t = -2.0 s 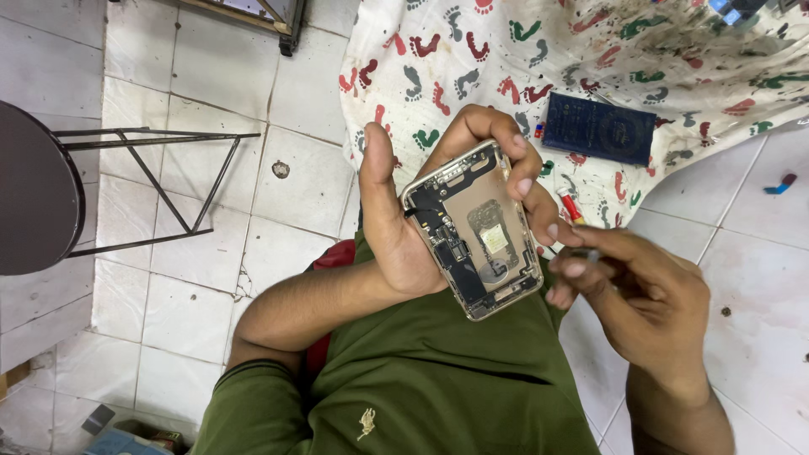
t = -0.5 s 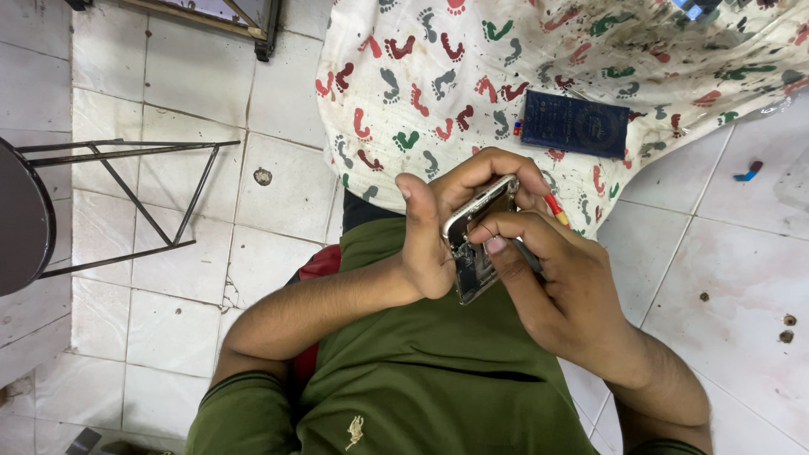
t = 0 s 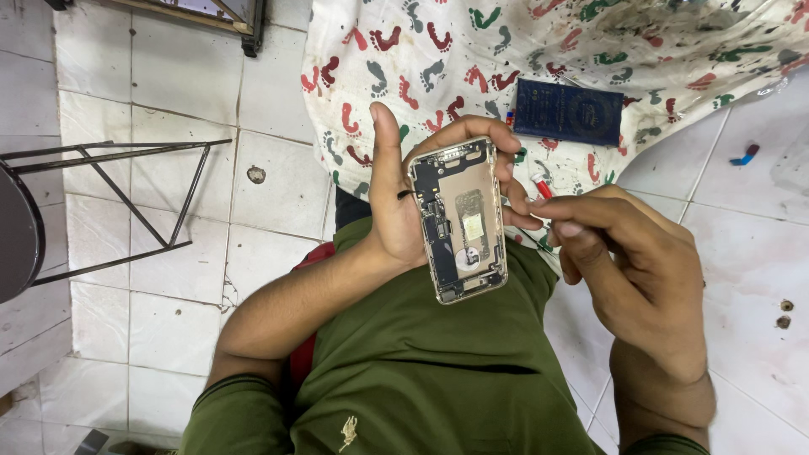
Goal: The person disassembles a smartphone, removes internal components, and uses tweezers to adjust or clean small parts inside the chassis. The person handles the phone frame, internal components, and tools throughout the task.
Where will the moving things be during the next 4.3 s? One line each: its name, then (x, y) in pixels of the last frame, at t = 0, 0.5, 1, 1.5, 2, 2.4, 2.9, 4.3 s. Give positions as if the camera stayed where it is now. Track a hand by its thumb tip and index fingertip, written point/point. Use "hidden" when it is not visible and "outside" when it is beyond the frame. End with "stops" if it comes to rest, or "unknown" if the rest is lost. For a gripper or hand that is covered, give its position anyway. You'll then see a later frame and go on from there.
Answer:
open smartphone chassis: (459, 221) (458, 212) (460, 214) (474, 230) (465, 231) (461, 218) (448, 181) (463, 179)
small flat metal blade: hidden hidden (558, 287) hidden hidden hidden (504, 213) (568, 194)
left hand: (368, 113)/(500, 159) (368, 106)/(495, 142) (394, 94)/(509, 140) (445, 112)/(528, 172) (459, 114)/(523, 184) (445, 97)/(517, 165) (400, 52)/(487, 100) (419, 68)/(489, 93)
right hand: (569, 225)/(546, 206) (544, 255)/(544, 237) (526, 293)/(488, 269) (511, 303)/(494, 286) (495, 305)/(489, 288) (482, 288)/(497, 278) (524, 230)/(525, 212) (492, 203)/(500, 178)

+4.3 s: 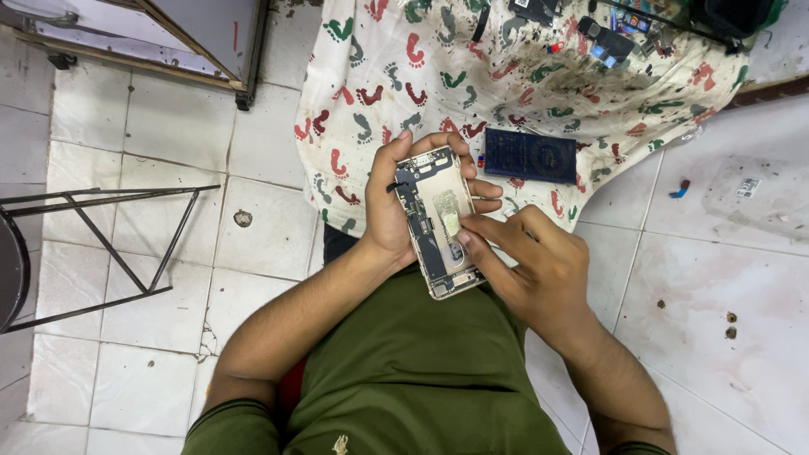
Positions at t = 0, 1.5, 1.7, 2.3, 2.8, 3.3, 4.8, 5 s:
open smartphone chassis: (441, 222) (424, 207) (430, 211) (449, 259) (460, 273) (466, 314) (508, 271) (504, 259)
small flat metal blade: (531, 234) hidden hidden hidden hidden hidden (554, 228) (596, 254)
left hand: (400, 132)/(460, 151) (382, 128)/(440, 140) (388, 129)/(447, 143) (425, 182)/(490, 194) (455, 198)/(503, 217) (482, 229)/(525, 259) (515, 285)/(521, 238) (518, 267)/(513, 219)

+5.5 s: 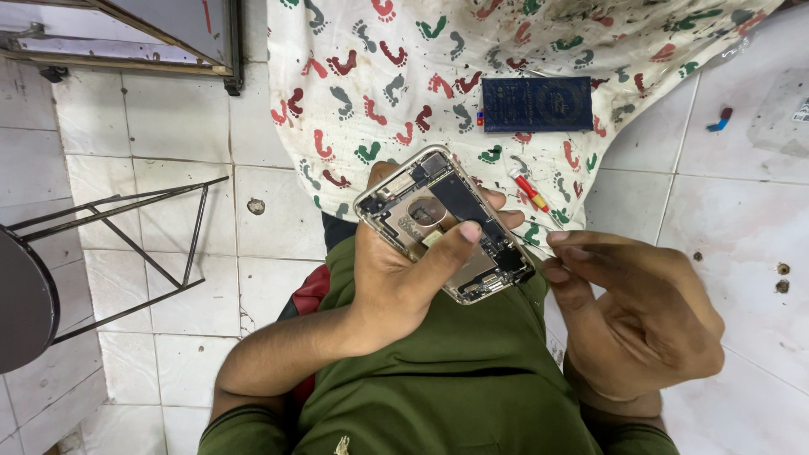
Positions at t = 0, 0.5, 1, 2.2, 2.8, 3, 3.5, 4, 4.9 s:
open smartphone chassis: (445, 225) (432, 249) (434, 257) (435, 254) (459, 183) (452, 174) (438, 156) (416, 155) (419, 197)
small flat metal blade: (546, 253) (520, 233) hidden hidden hidden hidden hidden hidden (492, 201)
left hand: (469, 229)/(474, 192) (470, 252)/(449, 225) (472, 254)/(429, 236) (475, 253)/(439, 224) (472, 187)/(451, 167) (463, 179)/(440, 159) (455, 153)/(436, 123) (433, 155)/(422, 112) (447, 203)/(411, 158)
right hand: (562, 253)/(588, 251) (508, 250)/(534, 246) (503, 255)/(533, 259) (513, 255)/(541, 247) (470, 190)/(470, 163) (453, 176)/(461, 159) outside outside (496, 213)/(509, 190)

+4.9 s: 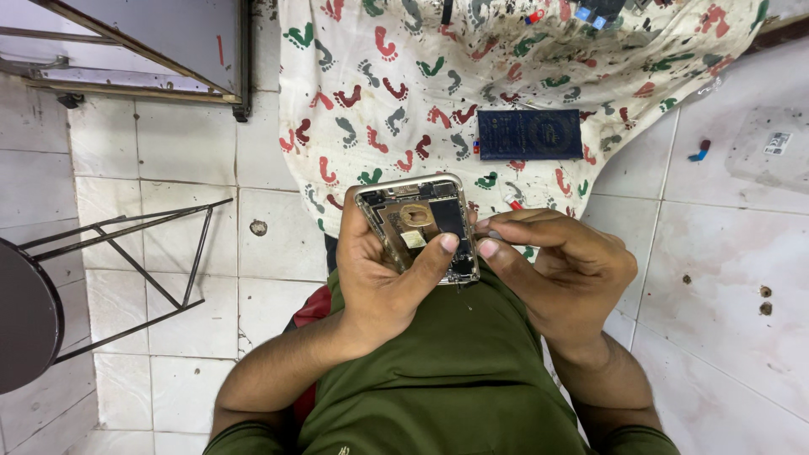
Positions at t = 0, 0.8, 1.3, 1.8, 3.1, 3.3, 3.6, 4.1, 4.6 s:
open smartphone chassis: (420, 230) (414, 233) (424, 232) (424, 235) (417, 245) (407, 257) (409, 256) (417, 246) (418, 244)
small flat metal blade: (488, 234) (471, 227) hidden hidden (478, 242) (479, 242) (482, 243) (487, 244) (491, 245)
left hand: (446, 236)/(412, 194) (440, 244)/(399, 216) (449, 242)/(409, 218) (449, 241)/(410, 224) (446, 254)/(405, 225) (442, 259)/(396, 247) (444, 256)/(397, 246) (447, 255)/(404, 238) (444, 249)/(408, 211)
right hand: (491, 245)/(503, 225) (477, 239)/(490, 234) (479, 230)/(491, 226) (472, 230)/(488, 227) (489, 255)/(500, 242) (474, 264)/(489, 246) (472, 265)/(486, 247) (476, 252)/(491, 239) (495, 258)/(507, 240)

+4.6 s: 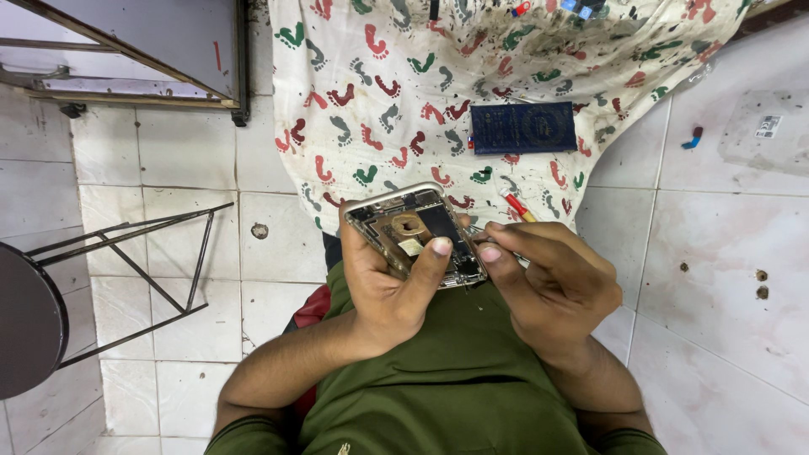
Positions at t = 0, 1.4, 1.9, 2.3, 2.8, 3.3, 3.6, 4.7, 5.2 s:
open smartphone chassis: (415, 236) (442, 260) (434, 257) (433, 252) (427, 253) (440, 248) (440, 251) (445, 238) (404, 214)
small flat metal blade: (487, 236) (495, 231) (495, 214) (495, 204) (492, 212) hidden hidden (500, 216) (514, 177)
left hand: (440, 240)/(403, 204) (458, 249)/(449, 191) (461, 250)/(447, 189) (459, 245)/(446, 186) (450, 244)/(437, 181) (463, 260)/(449, 184) (465, 267)/(467, 191) (473, 243)/(454, 180) (429, 205)/(414, 160)
right hand: (491, 249)/(502, 231) (497, 244)/(503, 214) (499, 229)/(506, 201) (501, 221)/(506, 192) (497, 228)/(510, 188) (488, 229)/(480, 211) (489, 240)/(484, 229) (485, 221)/(476, 214) (518, 189)/(507, 169)

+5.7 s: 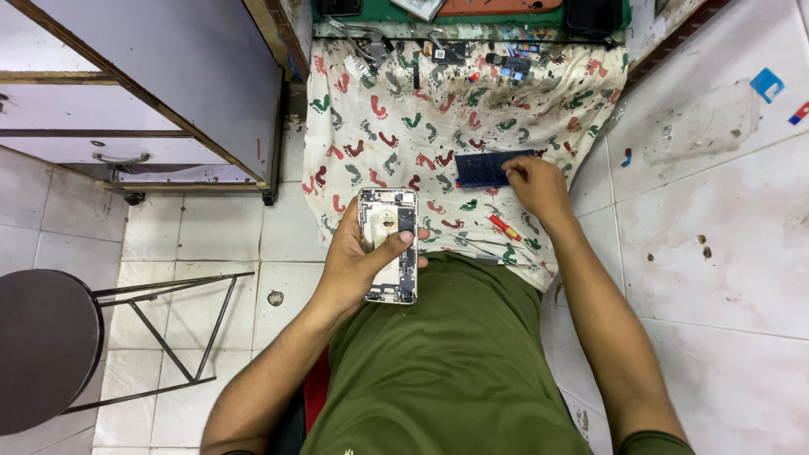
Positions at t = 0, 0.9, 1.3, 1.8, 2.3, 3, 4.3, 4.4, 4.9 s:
open smartphone chassis: (388, 245) (386, 233) (388, 234) (387, 250) (373, 257) (374, 262) (383, 262) stops
long metal tweezers: hidden hidden (497, 359) (486, 341) (467, 309) (463, 320) (474, 319) (480, 316) (484, 316)
left hand: (408, 233)/(398, 205) (400, 218)/(389, 195) (392, 224)/(365, 182) (398, 246)/(364, 191) (384, 259)/(350, 206) (383, 268)/(357, 222) (393, 268)/(372, 225) stops
right hand: (511, 174)/(507, 166) (491, 157)/(492, 149) (508, 353)/(507, 349) (464, 326)/(476, 305) (446, 298)/(459, 283) (438, 301)/(456, 295) (445, 298)/(465, 289) (446, 294)/(471, 287) (450, 295)/(476, 290)

